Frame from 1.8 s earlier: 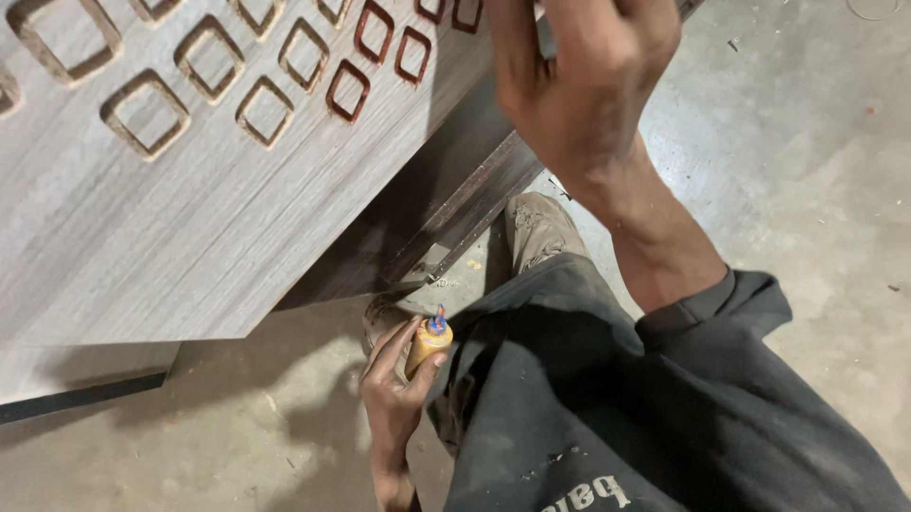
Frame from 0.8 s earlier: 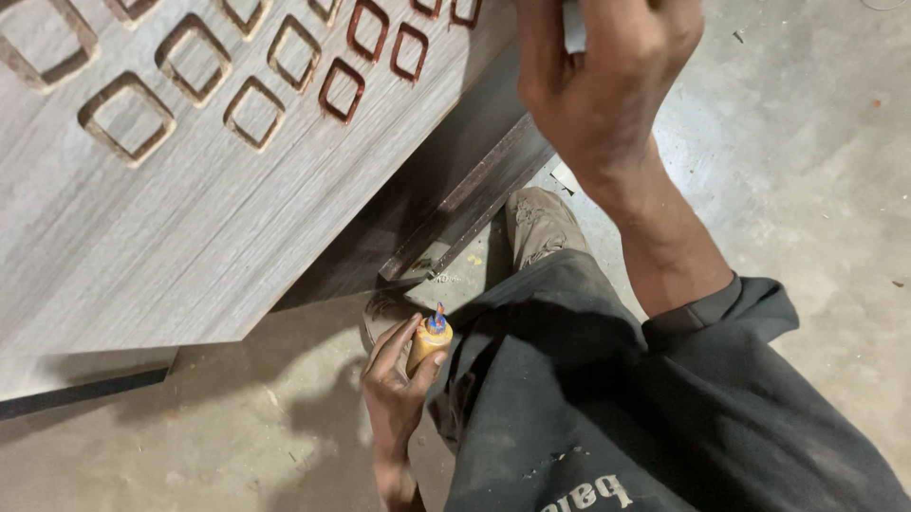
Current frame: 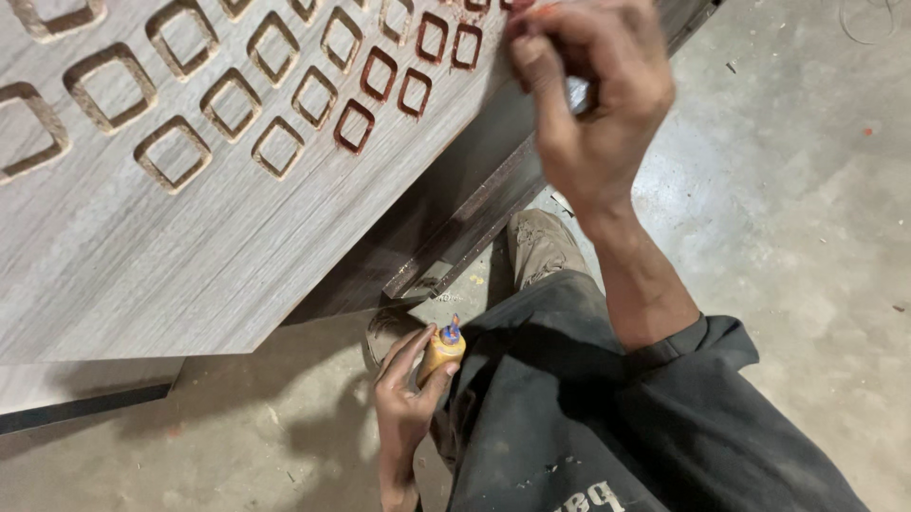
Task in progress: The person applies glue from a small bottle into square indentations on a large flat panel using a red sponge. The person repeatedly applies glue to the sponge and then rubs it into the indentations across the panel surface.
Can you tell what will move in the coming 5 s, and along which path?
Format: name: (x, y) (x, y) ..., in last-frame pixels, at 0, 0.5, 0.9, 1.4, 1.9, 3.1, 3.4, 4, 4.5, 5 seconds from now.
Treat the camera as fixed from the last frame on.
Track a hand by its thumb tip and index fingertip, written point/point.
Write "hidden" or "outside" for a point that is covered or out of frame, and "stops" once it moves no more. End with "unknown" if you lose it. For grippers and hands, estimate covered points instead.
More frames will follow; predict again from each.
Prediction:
small yellow glue bottle with blue nozzle: (443, 353) (443, 349) (446, 350) (445, 346) (433, 348) (425, 385) (429, 373) (461, 366) (587, 338) (619, 324)
small red sponge: (521, 20) (465, 64) (428, 93) (471, 98) (361, 204) (343, 300) (609, 262) (577, 338) (690, 335) (675, 303)
left hand: (453, 362)/(431, 325) (452, 365)/(432, 328) (457, 363)/(437, 327) (451, 358)/(430, 323) (447, 358)/(433, 335) (442, 397)/(413, 365) (443, 391)/(410, 356) (466, 387)/(440, 343) (584, 354)/(572, 312) (635, 347)/(594, 316)
right hand: (534, 15)/(537, 11) outside (464, 111)/(450, 112) (459, 122)/(457, 119) (414, 147)/(411, 145) (378, 308)/(367, 299) (610, 264)/(604, 240) (585, 350)/(574, 308) (706, 337)/(692, 295) (675, 315)/(654, 284)

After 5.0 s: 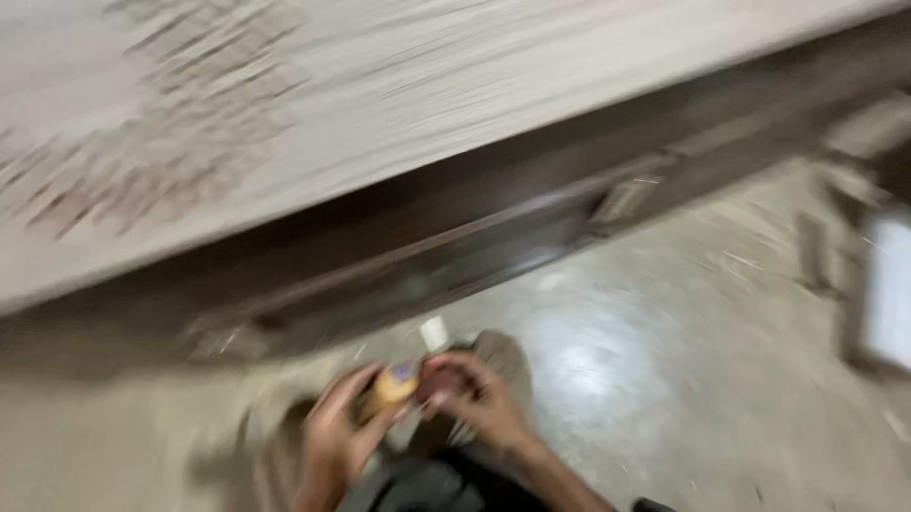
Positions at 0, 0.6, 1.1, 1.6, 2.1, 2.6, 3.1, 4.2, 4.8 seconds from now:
small yellow glue bottle with blue nozzle: (393, 385) (309, 349) (318, 339) (325, 339) (331, 340) (314, 343) (277, 357) (266, 362) (275, 361)
small red sponge: (441, 383) (391, 301) (388, 319) (389, 332) (389, 336) (388, 305) (349, 323) (334, 141) (331, 137)
left hand: (397, 410)/(376, 372) (332, 374)/(301, 328) (331, 357)/(320, 314) (326, 353)/(322, 316) (313, 357)/(328, 315) (337, 360)/(311, 322) (298, 377)/(268, 336) (280, 378)/(266, 335) (282, 379)/(274, 338)
right hand: (436, 392)/(433, 362) (409, 303)/(389, 279) (401, 313)/(380, 305) (400, 318)/(383, 316) (399, 322)/(383, 321) (398, 311)/(386, 298) (359, 319)/(353, 312) (338, 144)/(349, 139) (336, 134)/(338, 136)

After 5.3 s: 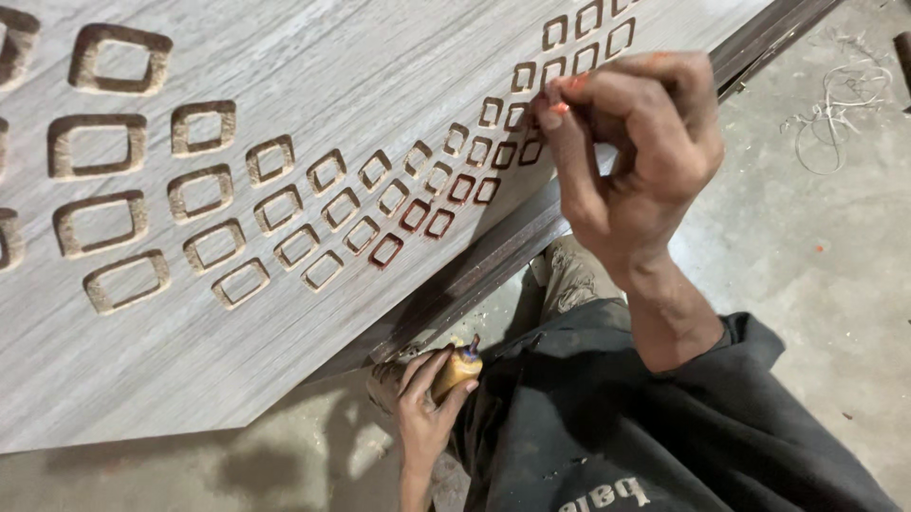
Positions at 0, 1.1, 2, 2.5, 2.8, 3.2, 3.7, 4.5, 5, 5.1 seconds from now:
small red sponge: (549, 105) (545, 122) (530, 107) (532, 109) (543, 110) (543, 108) (529, 128) (522, 121) (541, 117) (547, 131)
right hand: (553, 96)/(566, 99) (553, 120)/(569, 116) (538, 104)/(554, 101) (547, 110)/(561, 103) (556, 116)/(570, 109) (548, 114)/(562, 107) (526, 119)/(538, 111) (526, 127)/(542, 120) (545, 123)/(559, 118) (548, 128)/(562, 123)

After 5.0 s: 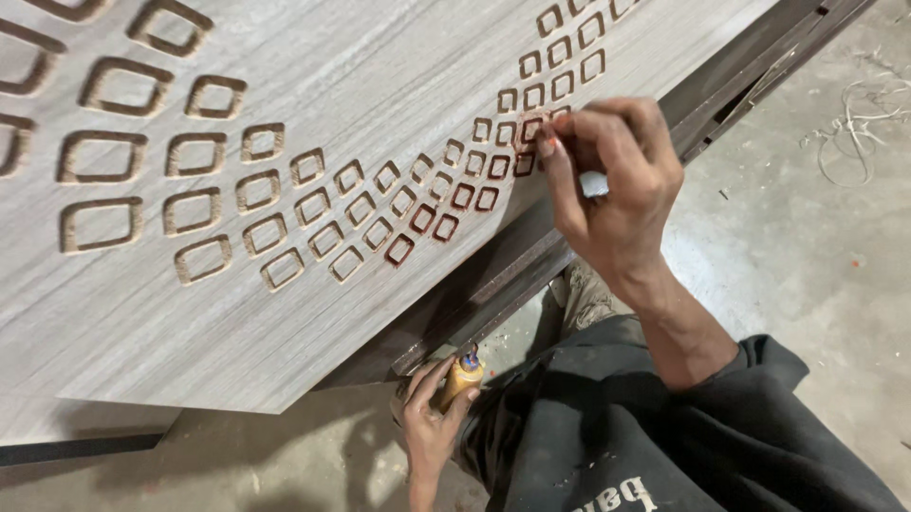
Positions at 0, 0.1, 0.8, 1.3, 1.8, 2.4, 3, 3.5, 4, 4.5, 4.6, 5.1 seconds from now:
small yellow glue bottle with blue nozzle: (463, 377) (462, 377) (460, 373) (461, 378) (462, 370) (460, 367) (464, 367) (467, 367) (466, 363) (484, 363) (485, 361) (518, 357)
small red sponge: (547, 131) (552, 143) (561, 120) (569, 121) (543, 121) (550, 113) (568, 133) (554, 130) (544, 139) (556, 130) (563, 133) (566, 117)
left hand: (473, 389)/(450, 357) (473, 388)/(451, 357) (471, 386)/(448, 354) (474, 388)/(450, 353) (474, 384)/(451, 351) (473, 383)/(449, 348) (477, 378)/(452, 344) (481, 377)/(455, 345) (479, 372)/(457, 343) (499, 371)/(471, 345) (502, 370)/(474, 340) (537, 372)/(509, 340)
right hand: (550, 136)/(563, 131) (553, 140)/(565, 135) (569, 123)/(580, 116) (565, 111)/(578, 105) (549, 122)/(558, 121) (568, 109)/(577, 104) (561, 138)/(572, 112) (558, 133)/(571, 126) (553, 143)/(565, 137) (550, 118)/(565, 113) (566, 133)/(581, 126) (567, 136)/(589, 117)

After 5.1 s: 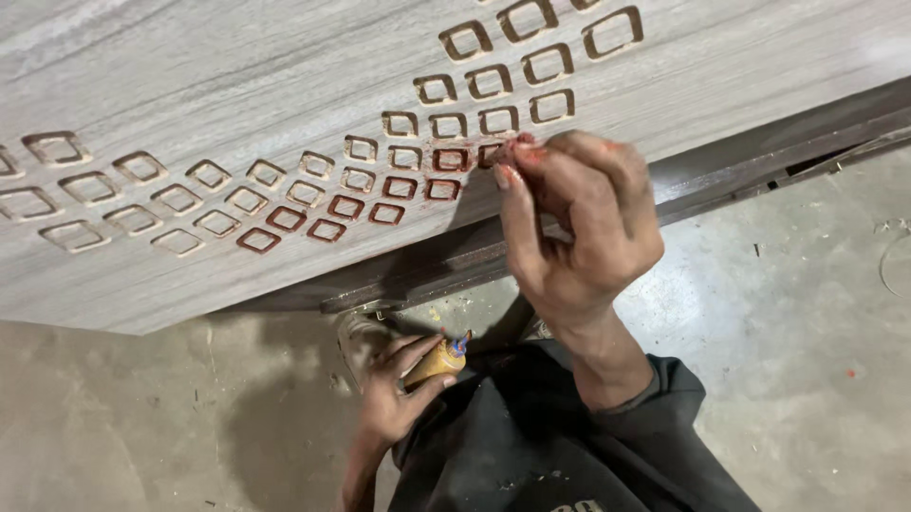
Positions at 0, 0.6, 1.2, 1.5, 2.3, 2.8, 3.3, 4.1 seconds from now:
small yellow glue bottle with blue nozzle: (438, 360) (444, 364) (427, 359) (416, 356) (418, 356) (413, 355) (410, 350) (395, 383)
small red sponge: (514, 152) (470, 165) (506, 174) (527, 176) (564, 160) (419, 211) (551, 148) (448, 185)
left hand: (450, 381)/(437, 340) (457, 378)/(441, 340) (437, 379)/(423, 336) (428, 372)/(412, 330) (426, 374)/(412, 333) (424, 371)/(411, 333) (419, 367)/(406, 327) (411, 397)/(389, 355)
right hand: (514, 172)/(535, 163) (456, 160)/(469, 163) (498, 167)/(502, 173) (520, 167)/(529, 167) (552, 179)/(560, 176) (427, 204)/(433, 204) (539, 166)/(546, 163) (431, 182)/(440, 175)

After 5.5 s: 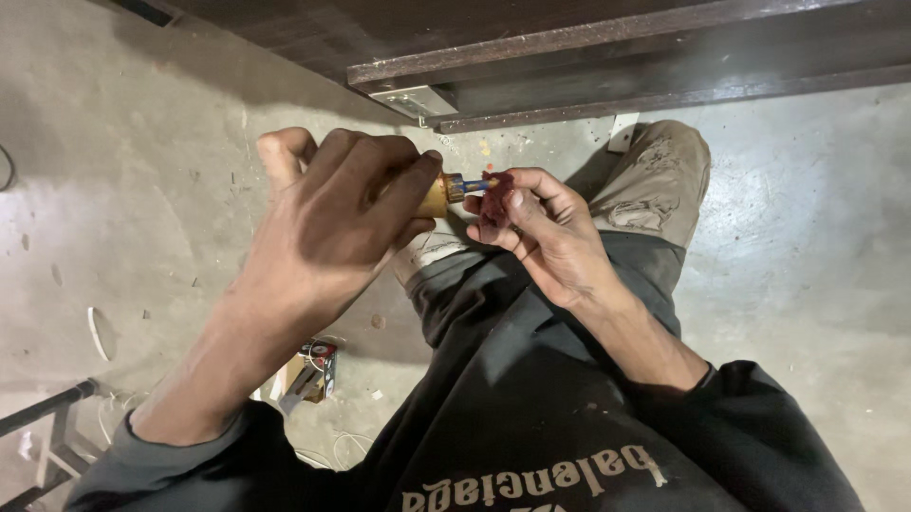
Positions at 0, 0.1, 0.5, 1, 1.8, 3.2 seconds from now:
small yellow glue bottle with blue nozzle: (424, 193) (428, 195) (435, 198) (444, 215) (432, 215) (440, 209)
small red sponge: (497, 198) (497, 197) (499, 203) (521, 197) outside outside
left hand: (424, 220)/(430, 167) (424, 219)/(433, 167) (429, 224)/(446, 168) (451, 247)/(442, 188) (445, 241)/(435, 183) (447, 227)/(442, 183)
right hand: (519, 191)/(497, 185) (521, 191)/(498, 185) (524, 193)/(500, 188) (544, 193)/(530, 179) outside outside

